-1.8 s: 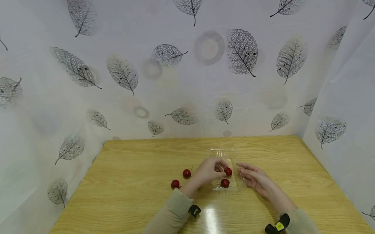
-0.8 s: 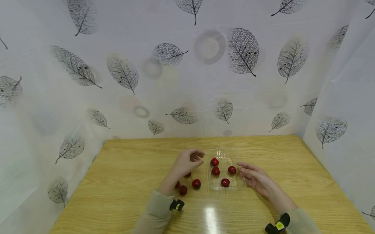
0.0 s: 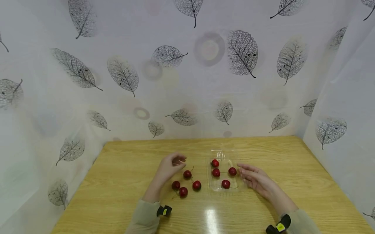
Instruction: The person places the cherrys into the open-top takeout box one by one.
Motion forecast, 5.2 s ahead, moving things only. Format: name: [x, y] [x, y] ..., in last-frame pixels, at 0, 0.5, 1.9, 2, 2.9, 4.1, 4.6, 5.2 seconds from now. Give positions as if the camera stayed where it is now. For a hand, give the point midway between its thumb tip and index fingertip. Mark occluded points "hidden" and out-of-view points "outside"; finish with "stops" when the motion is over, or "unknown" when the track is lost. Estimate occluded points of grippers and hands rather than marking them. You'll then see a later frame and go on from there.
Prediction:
dark red cherry: [176, 186] [176, 186] [176, 185] [176, 184] [176, 179] [187, 170] [200, 168] [218, 171]
left hand: [186, 162] [181, 169] [178, 185] [178, 185] [178, 181] [188, 170] [202, 169] [220, 172]

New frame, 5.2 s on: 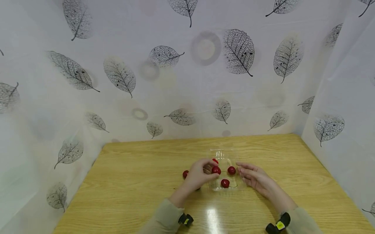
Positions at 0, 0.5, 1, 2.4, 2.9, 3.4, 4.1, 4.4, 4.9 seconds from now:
dark red cherry: [216, 170] [223, 171] [226, 175] [230, 177] stops
left hand: [219, 172] [225, 173] [228, 177] [221, 171] [207, 163] [195, 160] [186, 166] [185, 167] [187, 172]

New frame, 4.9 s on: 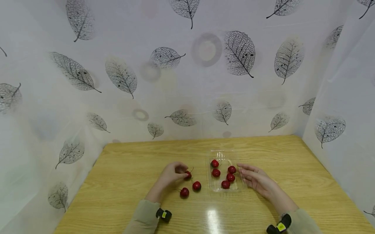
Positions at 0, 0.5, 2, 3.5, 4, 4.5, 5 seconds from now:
dark red cherry: [187, 175] [188, 176] [186, 171] [199, 163] [209, 163] [220, 165] [224, 168]
left hand: [188, 172] [188, 174] [187, 172] [200, 163] [211, 164] [221, 166] [225, 171]

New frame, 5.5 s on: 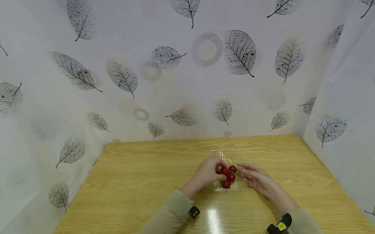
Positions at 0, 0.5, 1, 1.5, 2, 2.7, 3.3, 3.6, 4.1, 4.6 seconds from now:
left hand: [226, 174] [226, 175] [226, 173] [222, 168] [210, 162] [193, 163] [183, 172] [182, 177] [182, 185] [185, 191]

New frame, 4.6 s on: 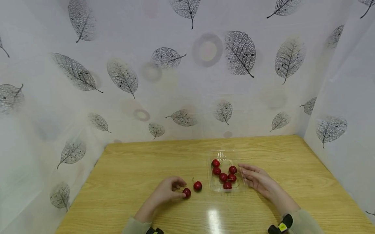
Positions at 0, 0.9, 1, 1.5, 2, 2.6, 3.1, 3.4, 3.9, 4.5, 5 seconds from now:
dark red cherry: [186, 192] [187, 191] [186, 189] [188, 183] [188, 176] [198, 169] [209, 164] [215, 162] [223, 163] [224, 169] [224, 171]
left hand: [185, 191] [187, 192] [187, 191] [187, 185] [188, 177] [198, 170] [209, 165] [215, 164] [224, 164] [223, 170] [224, 172]

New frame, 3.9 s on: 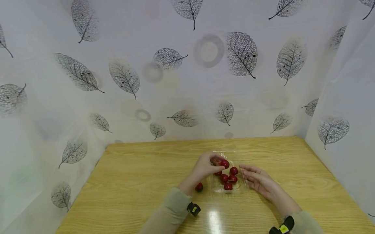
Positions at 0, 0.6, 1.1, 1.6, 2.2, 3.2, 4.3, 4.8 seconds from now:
dark red cherry: [224, 164] [225, 169] stops
left hand: [225, 165] [224, 171] [225, 173] [225, 170] [219, 165] [199, 166] [196, 179] [199, 186]

